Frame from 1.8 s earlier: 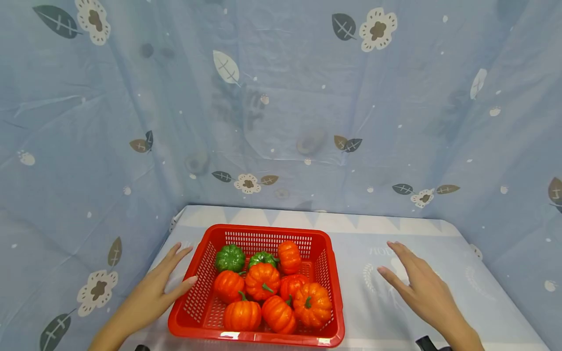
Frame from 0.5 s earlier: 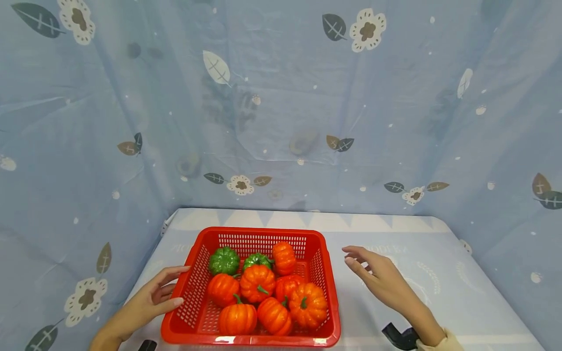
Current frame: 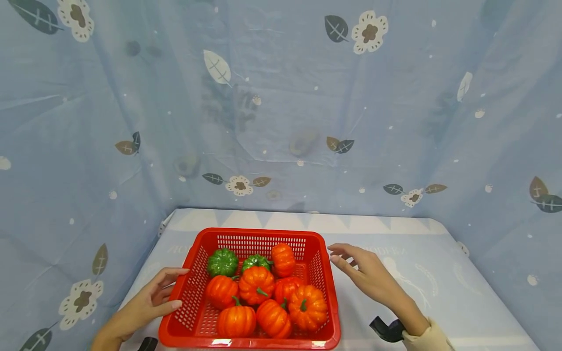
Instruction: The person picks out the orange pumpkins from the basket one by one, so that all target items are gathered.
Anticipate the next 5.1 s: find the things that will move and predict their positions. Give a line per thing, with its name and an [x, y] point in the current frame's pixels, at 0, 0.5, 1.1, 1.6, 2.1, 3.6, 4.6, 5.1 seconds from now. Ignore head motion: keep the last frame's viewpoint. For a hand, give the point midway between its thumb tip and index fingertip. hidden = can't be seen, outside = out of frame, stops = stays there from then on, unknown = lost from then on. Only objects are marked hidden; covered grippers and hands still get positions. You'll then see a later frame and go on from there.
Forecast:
orange toy pumpkin: [307, 307] [307, 307] [307, 307] [306, 307] [306, 308] [320, 257] [346, 235] [347, 240]
right hand: [326, 254] [300, 255] [296, 304] [299, 313] [300, 313] [319, 257] [345, 233] [346, 237]

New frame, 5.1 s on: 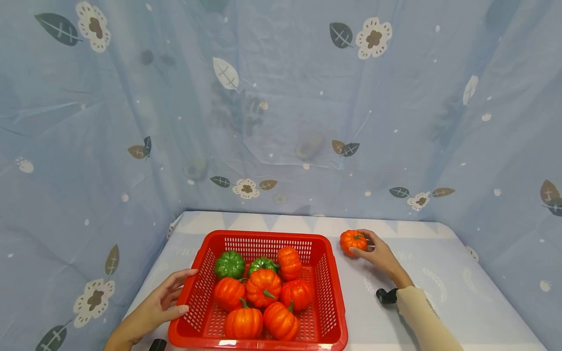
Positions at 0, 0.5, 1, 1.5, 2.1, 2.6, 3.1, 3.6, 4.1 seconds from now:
right hand: [353, 240] [352, 241] [354, 234] [337, 229] [299, 242] [278, 257] [265, 281] [261, 295] [261, 299]

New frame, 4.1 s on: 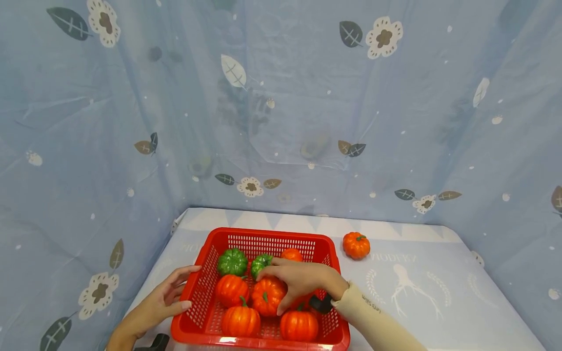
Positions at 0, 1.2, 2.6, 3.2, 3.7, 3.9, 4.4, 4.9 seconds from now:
orange toy pumpkin: [269, 296] [279, 268] [323, 248] [348, 244] [365, 245] [372, 246] [386, 246] [389, 247]
right hand: [264, 298] [275, 268] [323, 247] [347, 243] [364, 245] [372, 245] [387, 244] [388, 244]

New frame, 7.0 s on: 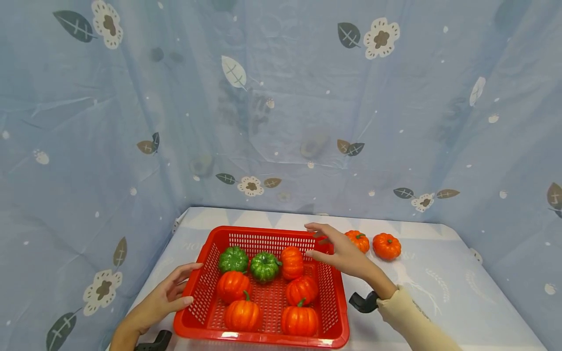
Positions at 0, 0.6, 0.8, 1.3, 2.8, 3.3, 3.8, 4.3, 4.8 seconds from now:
orange toy pumpkin: [292, 263] [292, 263] [292, 263] [291, 263] [305, 235] [326, 234] [360, 233] [393, 238] [417, 242]
right hand: [304, 241] [281, 251] [277, 253] [280, 264] [301, 233] [325, 230] [363, 231] [395, 235] [420, 240]

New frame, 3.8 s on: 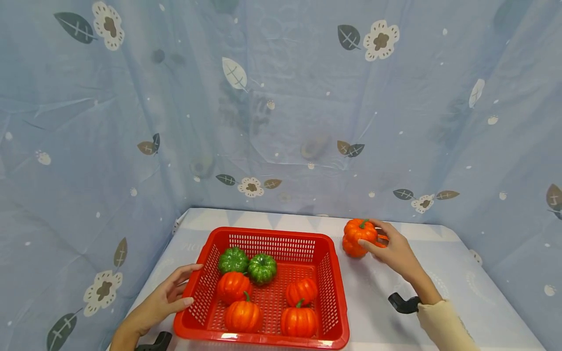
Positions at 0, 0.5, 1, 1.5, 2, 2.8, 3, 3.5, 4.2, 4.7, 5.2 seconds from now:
orange toy pumpkin: [360, 234] [393, 239] [417, 243] [419, 251] stops
orange toy pumpkin: [302, 292] [302, 292] [302, 292] [302, 292] [302, 292] [302, 292] [302, 292] [302, 292] [302, 292] [301, 285] [304, 277]
right hand: [363, 231] [395, 236] [420, 241] [424, 248] [425, 248] [385, 223] [360, 224] [311, 238] [277, 277] [287, 280] [296, 286]

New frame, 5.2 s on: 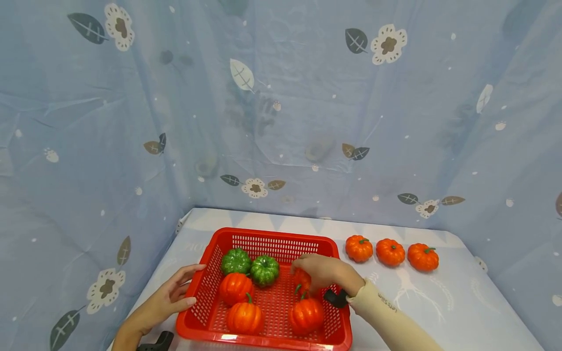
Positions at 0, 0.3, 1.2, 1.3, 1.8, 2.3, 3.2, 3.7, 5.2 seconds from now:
orange toy pumpkin: [306, 280] [306, 277] [312, 253] [316, 252] [336, 251] [357, 257] [371, 276] stops
right hand: [298, 289] [296, 281] [305, 251] [309, 249] [332, 248] [355, 255] [370, 272] [368, 275] [317, 243]

